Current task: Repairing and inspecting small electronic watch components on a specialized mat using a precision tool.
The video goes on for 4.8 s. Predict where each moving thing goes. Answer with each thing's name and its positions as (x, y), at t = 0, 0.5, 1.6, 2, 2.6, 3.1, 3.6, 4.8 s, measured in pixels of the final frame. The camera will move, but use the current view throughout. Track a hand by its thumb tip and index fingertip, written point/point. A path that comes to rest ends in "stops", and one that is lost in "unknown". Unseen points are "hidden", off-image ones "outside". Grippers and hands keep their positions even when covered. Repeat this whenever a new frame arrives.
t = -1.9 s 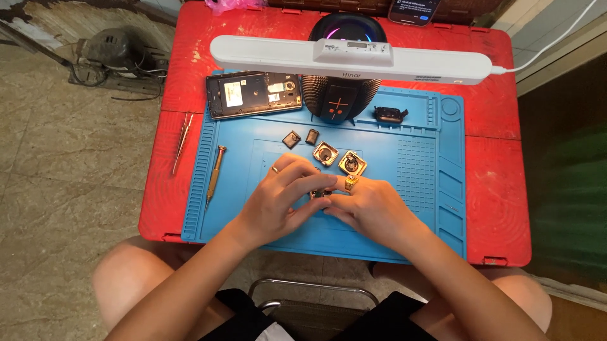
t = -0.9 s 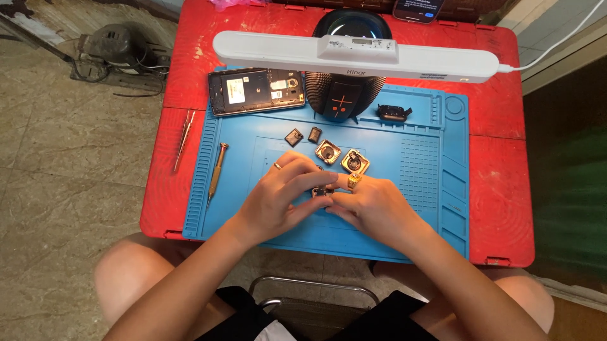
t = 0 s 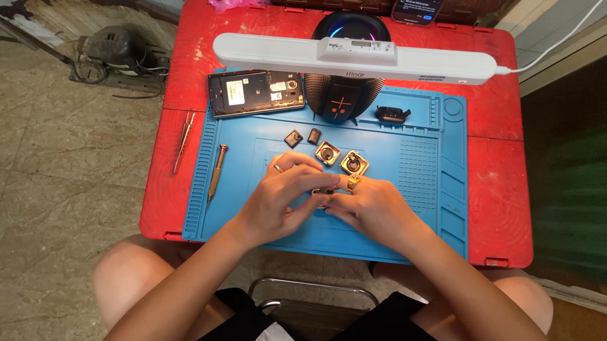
brass precision screwdriver: hidden hidden (279, 168) (275, 164) (274, 159) (254, 132) (230, 124) (291, 164)
left hand: (326, 194)/(340, 179) (319, 188)/(328, 173) (289, 172)/(281, 151) (276, 166)/(263, 146) (280, 166)/(271, 146) (261, 139)/(244, 100) (237, 120)/(230, 119) (287, 165)/(272, 128)
right hand: (332, 202)/(331, 203) (329, 206)/(330, 206) (408, 46)/(487, 2) outside outside (417, 67)/(453, 31) (352, 191)/(341, 180) (328, 200)/(331, 181)

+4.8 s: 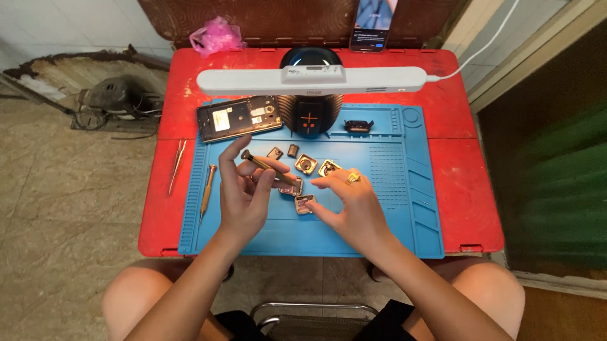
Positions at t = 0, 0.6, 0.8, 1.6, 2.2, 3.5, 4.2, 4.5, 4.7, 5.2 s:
brass precision screwdriver: (271, 170) (277, 170) (277, 171) (277, 175) (285, 179) hidden hidden hidden hidden hidden
left hand: (269, 171)/(253, 140) (274, 170)/(260, 142) (275, 173)/(263, 144) (273, 176)/(260, 146) (286, 182)/(272, 153) (308, 195)/(315, 181) (307, 192)/(313, 185) (307, 192)/(311, 186) (304, 190)/(310, 184) (302, 190)/(310, 186)
right hand: (311, 203)/(311, 185) (306, 198)/(304, 187) (310, 199)/(308, 190) (309, 197)/(309, 197) (312, 199)/(312, 201) (315, 208)/(311, 209) stops

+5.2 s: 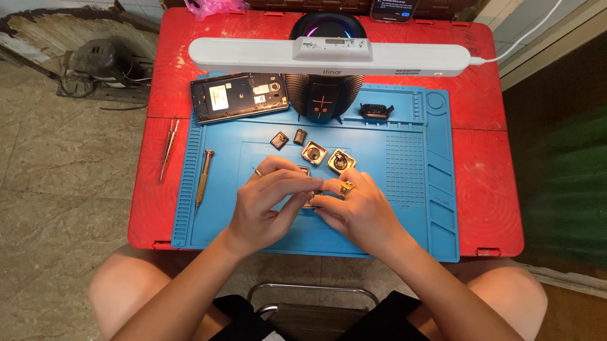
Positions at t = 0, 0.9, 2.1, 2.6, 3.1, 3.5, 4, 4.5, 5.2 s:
brass precision screwdriver: hidden hidden hidden hidden (311, 191) (244, 142) (242, 141) (295, 171) (297, 175)
left hand: (310, 188)/(320, 185) (314, 194)/(327, 178) (311, 189)/(327, 172) (312, 190)/(327, 173) (314, 191)/(331, 169) (245, 145)/(234, 107) (246, 142)/(231, 105) (296, 176)/(279, 138) (296, 178)/(282, 141)

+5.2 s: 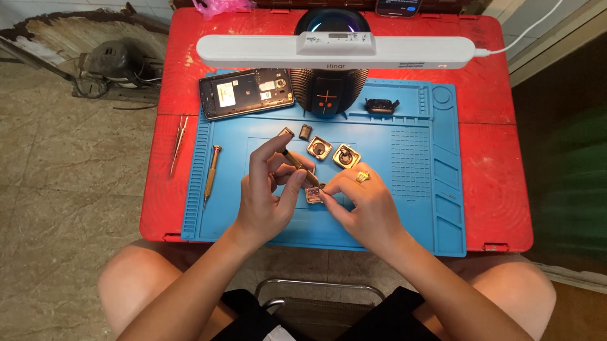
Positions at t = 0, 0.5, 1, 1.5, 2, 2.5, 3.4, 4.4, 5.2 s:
brass precision screwdriver: (302, 169) (302, 169) (310, 180) (309, 181) hidden hidden hidden (315, 186) (315, 184)
left hand: (300, 172)/(286, 135) (302, 174)/(289, 138) (314, 187)/(314, 162) (318, 185)/(319, 165) (320, 186)/(333, 174) (317, 186)/(330, 173) (327, 188)/(337, 172) (322, 187)/(337, 173) (319, 186)/(335, 169)

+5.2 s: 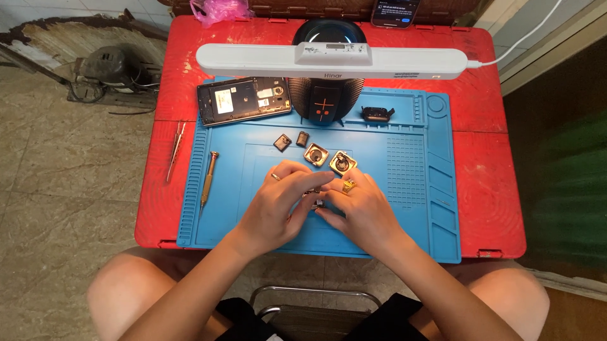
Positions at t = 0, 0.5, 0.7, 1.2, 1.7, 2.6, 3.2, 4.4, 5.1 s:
brass precision screwdriver: (312, 190) (310, 191) (310, 191) (310, 190) (311, 190) hidden hidden (270, 137) (297, 164)
gold square watch back cover: (342, 163) (342, 163) (342, 163) (342, 163) (342, 163) (342, 163) (342, 163) (343, 163) (327, 181)
square black watch battery: (282, 143) (282, 143) (282, 143) (282, 143) (282, 143) (282, 143) (282, 143) (283, 141) (307, 163)
left hand: (316, 192)/(332, 176) (323, 196)/(331, 177) (316, 191)/(331, 177) (321, 193)/(329, 173) (315, 190)/(333, 174) (318, 192)/(336, 183) (318, 194)/(334, 183) (279, 143)/(275, 137) (313, 168)/(308, 166)
right hand: (322, 208)/(325, 202) (322, 208)/(320, 201) (323, 208)/(322, 201) (322, 207)/(323, 202) (322, 208)/(328, 202) (325, 208)/(327, 203) (325, 207)/(326, 202) (342, 173)/(354, 155) (330, 189)/(332, 172)

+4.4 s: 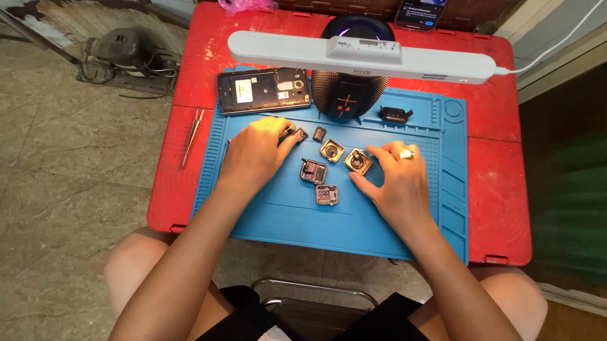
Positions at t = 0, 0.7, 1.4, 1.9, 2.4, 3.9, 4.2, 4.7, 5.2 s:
brass precision screwdriver: (287, 131) (315, 158) (331, 198) (328, 191) (302, 141) (305, 165) (310, 171) stops
gold square watch back cover: (358, 161) (343, 178) (345, 180) (347, 179) (361, 153) stops
gold square watch back cover: (332, 151) (332, 151) (332, 151) (332, 151) (332, 151) (348, 162) (337, 172) (334, 187) (335, 186)
square black watch battery: (300, 135) (325, 158) (345, 180) (347, 180) (362, 154) hidden (362, 155) stops
narrow black watch battery: (319, 134) (319, 134) (319, 134) (319, 134) (319, 134) (349, 161) (340, 170) (336, 184) (337, 183)
left hand: (296, 137)/(292, 130) (330, 164)/(325, 161) (339, 182)/(333, 186) (327, 182)/(334, 184) (307, 143)/(317, 130) (327, 169)/(321, 157) (330, 170)/(325, 176) (325, 175)/(322, 186) (322, 176)/(322, 185)
right hand: (356, 171)/(369, 154) (344, 186)/(347, 168) (342, 190)/(349, 172) (344, 188)/(351, 171) (360, 161)/(369, 147) (349, 176)/(354, 161) (338, 185)/(340, 175) (335, 193)/(334, 186) (335, 192)/(329, 194)

